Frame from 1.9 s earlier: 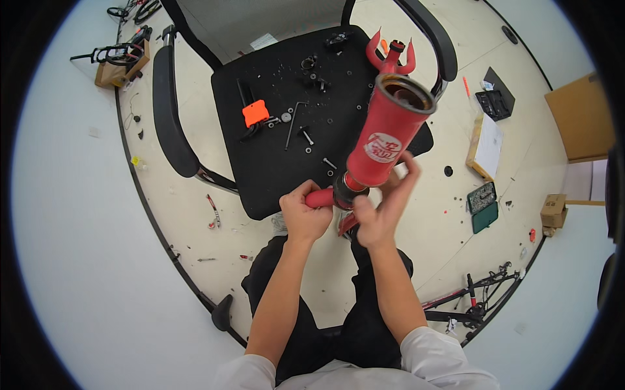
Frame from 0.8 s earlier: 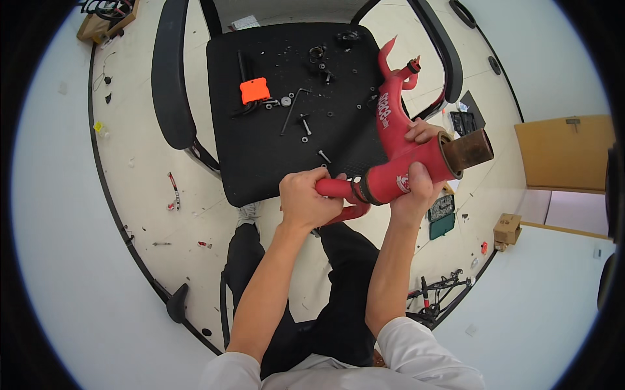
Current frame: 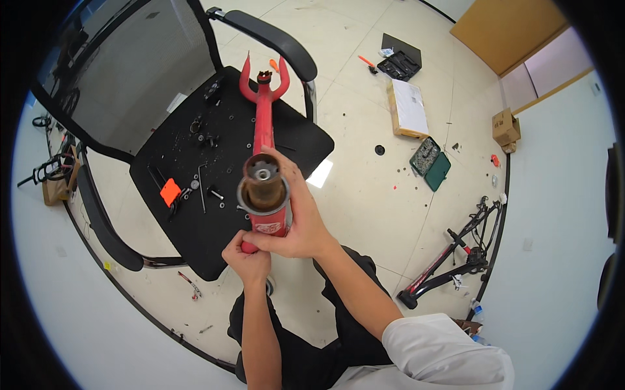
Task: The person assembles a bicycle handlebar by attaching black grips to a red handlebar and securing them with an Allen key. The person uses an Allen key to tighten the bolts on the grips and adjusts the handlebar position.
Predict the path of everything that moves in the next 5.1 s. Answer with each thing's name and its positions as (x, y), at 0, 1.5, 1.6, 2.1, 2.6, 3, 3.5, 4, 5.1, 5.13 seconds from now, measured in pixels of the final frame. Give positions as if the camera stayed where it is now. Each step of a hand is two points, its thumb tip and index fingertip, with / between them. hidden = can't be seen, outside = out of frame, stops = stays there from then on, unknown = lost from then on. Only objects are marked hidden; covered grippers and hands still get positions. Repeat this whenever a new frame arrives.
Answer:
red bike frame: (264, 132) (235, 186) (244, 176) (254, 138) (261, 162) (255, 133) (255, 139) (260, 142) stops
red bike fork: (250, 246) (256, 293) (256, 282) (263, 233) (263, 223) (266, 218) (271, 215) (279, 216) (271, 217) (273, 217)
black handlebar with stem: hidden hidden hidden (335, 214) (409, 135) (237, 100) (182, 135) (183, 121) (219, 98) (223, 97)
left hand: (258, 234)/(255, 240) (228, 274)/(225, 283) (230, 261)/(227, 272) (249, 228)/(246, 233) (254, 226)/(252, 228) (256, 221)/(254, 223) (263, 218)/(260, 221) (268, 210)/(267, 225) (262, 210)/(264, 223) (262, 210)/(264, 223)
right hand: (250, 238)/(264, 157) (272, 230)/(266, 219) (277, 225)/(272, 214) (333, 220)/(331, 209) (425, 130)/(430, 117) (218, 51)/(245, 75) (189, 132)/(201, 119) (205, 145)/(195, 118) (191, 104)/(215, 99) (195, 102)/(220, 99)

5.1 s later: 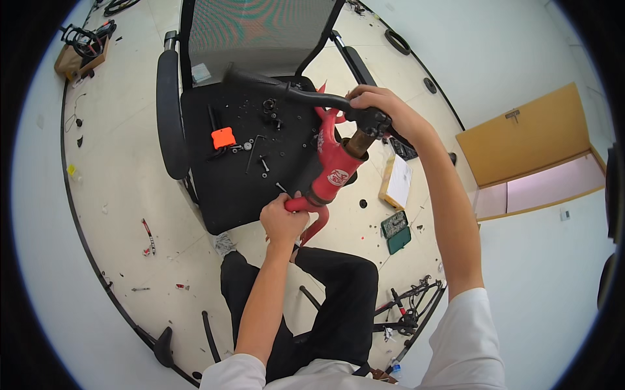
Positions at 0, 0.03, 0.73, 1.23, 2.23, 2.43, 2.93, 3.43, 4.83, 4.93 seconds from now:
red bike frame: (329, 148) (330, 149) (335, 149) (335, 148) (339, 156) (334, 156) (330, 165) (322, 165) (327, 175) (327, 176)
red bike fork: (306, 205) (307, 205) (310, 205) (309, 205) (314, 209) (316, 213) (315, 223) (302, 224) (275, 229) (276, 230)
black handlebar with stem: (363, 110) (365, 111) (373, 107) (370, 125) (380, 144) (371, 136) (362, 154) (353, 152) (355, 169) (354, 167)
left hand: (303, 196)/(296, 207) (302, 195)/(296, 206) (302, 195)/(295, 204) (304, 199)/(298, 207) (308, 201)/(301, 206) (306, 195)/(303, 204) (317, 215)/(307, 215) (300, 209)/(293, 209) (328, 226)/(316, 214) (329, 225)/(316, 214)
right hand: (356, 102)/(350, 106) (356, 102)/(352, 108) (369, 109)/(359, 103) (368, 127)/(360, 125) (387, 171)/(369, 131) (358, 159)/(363, 131) (349, 186)/(357, 146) (343, 187)/(346, 143) (351, 219)/(365, 160) (355, 215)/(375, 166)

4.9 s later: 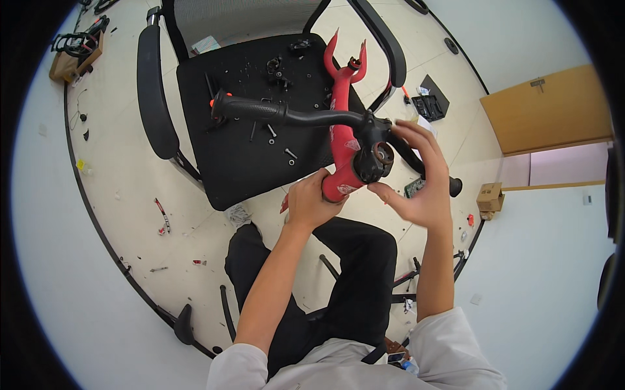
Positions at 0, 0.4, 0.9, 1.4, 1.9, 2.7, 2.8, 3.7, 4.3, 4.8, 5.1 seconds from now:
red bike frame: (342, 138) (340, 135) (339, 125) (343, 128) (328, 76) (336, 77) (338, 76) (344, 133) (342, 134) stops
red bike fork: (286, 202) (289, 205) (281, 196) (283, 197) (313, 203) (314, 207) (315, 208) (277, 192) stops
black handlebar with stem: (371, 129) (364, 124) (367, 112) (385, 115) (318, 92) (336, 96) (339, 94) (388, 138) (382, 135) (383, 135) (386, 140)
bolt with black top cap: (271, 131) (271, 131) (271, 131) (271, 131) (271, 131) (335, 153) (346, 157) (407, 148) (406, 139) (400, 143) (401, 148)
left hand: (346, 194)/(331, 182) (347, 193)/(332, 181) (341, 184)/(325, 173) (347, 186)/(333, 174) (318, 172)/(303, 157) (324, 175)/(308, 160) (325, 175)/(309, 162) (338, 193)/(328, 180) stops
right hand: (374, 186)/(396, 128) (364, 167)/(391, 109) (341, 157)/(374, 106) (369, 205)/(369, 200) (300, 149)/(302, 138) (324, 151)/(326, 141) (345, 165)/(351, 155) (418, 154)/(411, 140) (411, 149)/(405, 138) (409, 146)/(413, 137) (398, 154)/(414, 151)

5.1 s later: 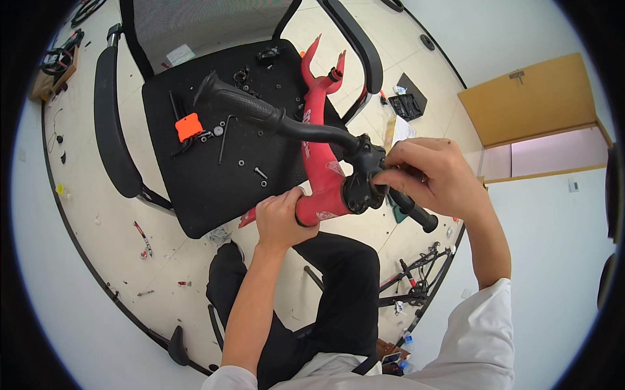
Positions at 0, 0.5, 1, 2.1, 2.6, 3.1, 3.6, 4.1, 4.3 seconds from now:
bolt with black top cap: (379, 178) (382, 170) (385, 177) (384, 175) (384, 177) (378, 174) (379, 173) (374, 172) (364, 182)
right hand: (376, 178)/(394, 173) (400, 174)/(398, 158) (393, 175)/(400, 163) (401, 172)/(407, 166) (408, 172)/(405, 166) (395, 171)/(398, 165) (392, 170)/(399, 166) (389, 172)/(397, 164) (377, 176)/(406, 173)

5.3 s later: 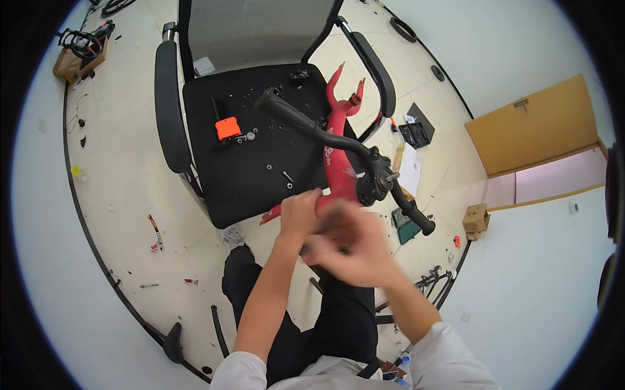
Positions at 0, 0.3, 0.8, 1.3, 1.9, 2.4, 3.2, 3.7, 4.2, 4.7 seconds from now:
black handlebar with stem: (378, 162) (378, 170) (373, 162) (374, 161) (372, 161) (371, 160) (374, 163) (378, 163) (331, 190) (332, 181)
bolt with black top cap: (391, 177) (392, 189) (386, 181) (392, 178) (392, 179) (389, 177) (392, 180) (397, 180) (368, 232) (358, 215)
long Allen key: (393, 163) (446, 174) (449, 165) (441, 159) (439, 157) (440, 157) (446, 165) (449, 164) (416, 221) (401, 203)
right hand: (314, 234)/(317, 218) (429, 182)/(431, 170) (432, 173)/(431, 163) (421, 168)/(414, 161) (410, 166)/(403, 155) (408, 169)/(408, 160) (412, 171)/(415, 161) (418, 166)/(423, 160) (385, 227)/(379, 217) (362, 212)/(373, 211)

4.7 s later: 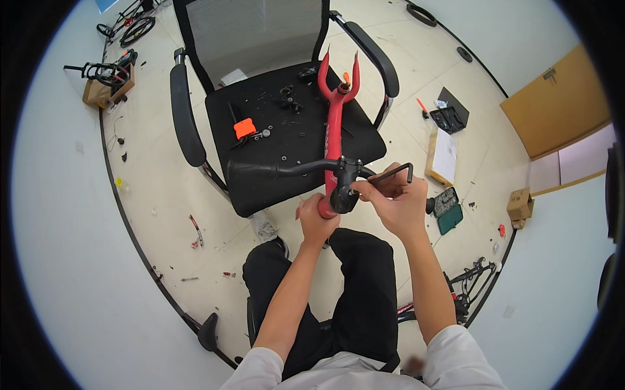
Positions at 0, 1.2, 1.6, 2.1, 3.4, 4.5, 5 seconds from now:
black handlebar with stem: (347, 168) (305, 174) stops
long Allen key: (389, 174) (291, 186) (278, 191) (280, 213) (260, 218) (260, 230) (279, 226)
left hand: (336, 209)/(328, 202) (306, 214)/(301, 211) (291, 204)/(283, 196) (290, 205)/(288, 192) (282, 212)/(275, 194) (291, 209)/(281, 195) (292, 214)/(281, 198)
right hand: (355, 188)/(368, 186) (294, 202)/(299, 197) (293, 204)/(291, 193) (295, 208)/(301, 203) (289, 211)/(291, 204) (289, 211)/(293, 205) (294, 209)/(292, 201)

